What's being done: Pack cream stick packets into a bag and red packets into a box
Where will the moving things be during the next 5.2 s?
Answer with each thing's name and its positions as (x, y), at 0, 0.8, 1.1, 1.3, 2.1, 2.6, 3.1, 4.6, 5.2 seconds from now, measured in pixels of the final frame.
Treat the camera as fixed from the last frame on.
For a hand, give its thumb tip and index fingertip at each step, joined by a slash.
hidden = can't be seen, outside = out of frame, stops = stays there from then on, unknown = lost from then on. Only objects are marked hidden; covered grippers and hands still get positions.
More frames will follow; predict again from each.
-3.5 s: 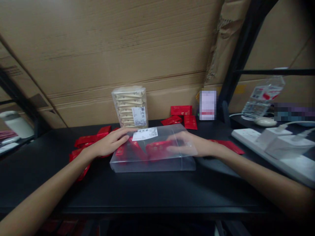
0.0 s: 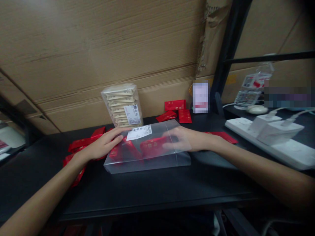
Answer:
right hand: (164, 148)/(163, 145) (166, 149)/(168, 147) (166, 148)/(167, 147) (167, 149)/(168, 147) (166, 148)/(170, 148) (166, 149)/(169, 148) stops

